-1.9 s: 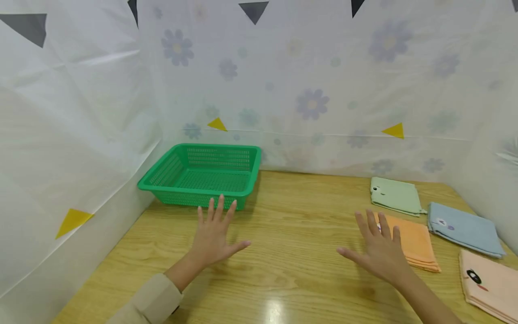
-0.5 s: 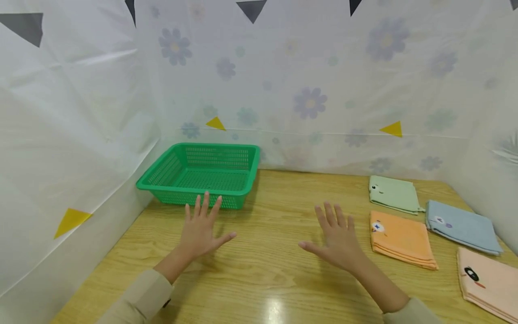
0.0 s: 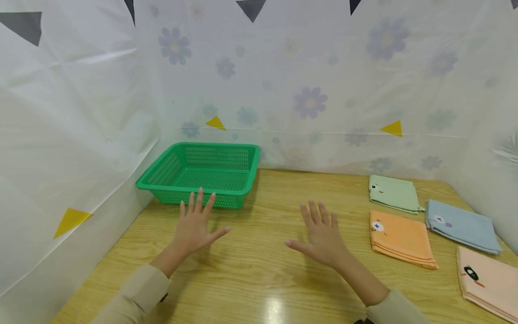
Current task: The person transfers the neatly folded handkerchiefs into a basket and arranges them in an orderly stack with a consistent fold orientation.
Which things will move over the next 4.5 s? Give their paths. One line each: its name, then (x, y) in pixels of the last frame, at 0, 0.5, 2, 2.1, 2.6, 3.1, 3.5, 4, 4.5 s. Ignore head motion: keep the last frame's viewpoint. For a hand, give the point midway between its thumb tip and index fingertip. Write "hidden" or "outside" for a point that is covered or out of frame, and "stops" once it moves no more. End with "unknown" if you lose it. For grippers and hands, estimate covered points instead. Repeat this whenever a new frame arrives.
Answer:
left hand: (224, 211) (219, 208) (210, 202) (209, 201) (202, 199) (200, 200) unknown

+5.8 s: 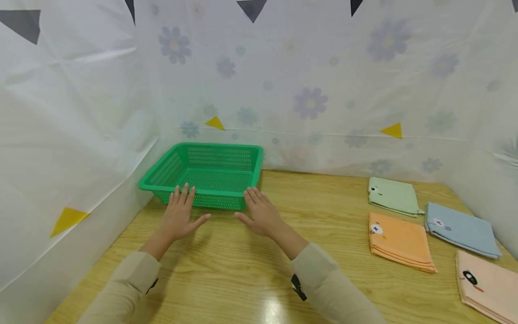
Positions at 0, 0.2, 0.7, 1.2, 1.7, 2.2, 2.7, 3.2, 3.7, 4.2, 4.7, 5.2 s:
green plastic basket: (207, 176) (208, 175) (210, 177) (212, 177) (214, 177) (216, 178) stops

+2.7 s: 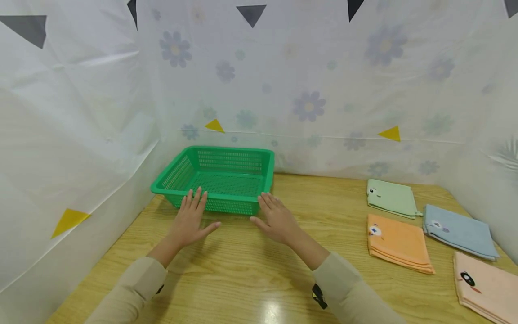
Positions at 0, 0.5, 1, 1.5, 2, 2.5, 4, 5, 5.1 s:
green plastic basket: (218, 179) (219, 179) (219, 180) (219, 180) (219, 179) (219, 179) (220, 179) (228, 180) (229, 180)

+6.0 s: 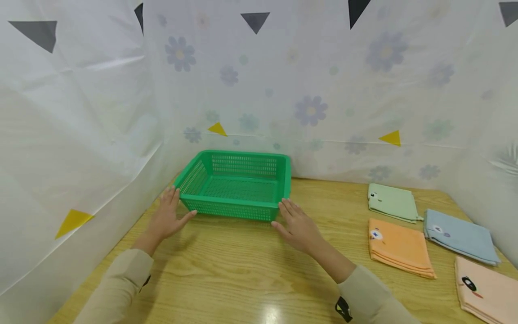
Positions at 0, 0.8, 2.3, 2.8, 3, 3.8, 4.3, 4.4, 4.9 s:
green plastic basket: (236, 185) hidden (246, 187) (250, 187) (251, 187) (256, 188) stops

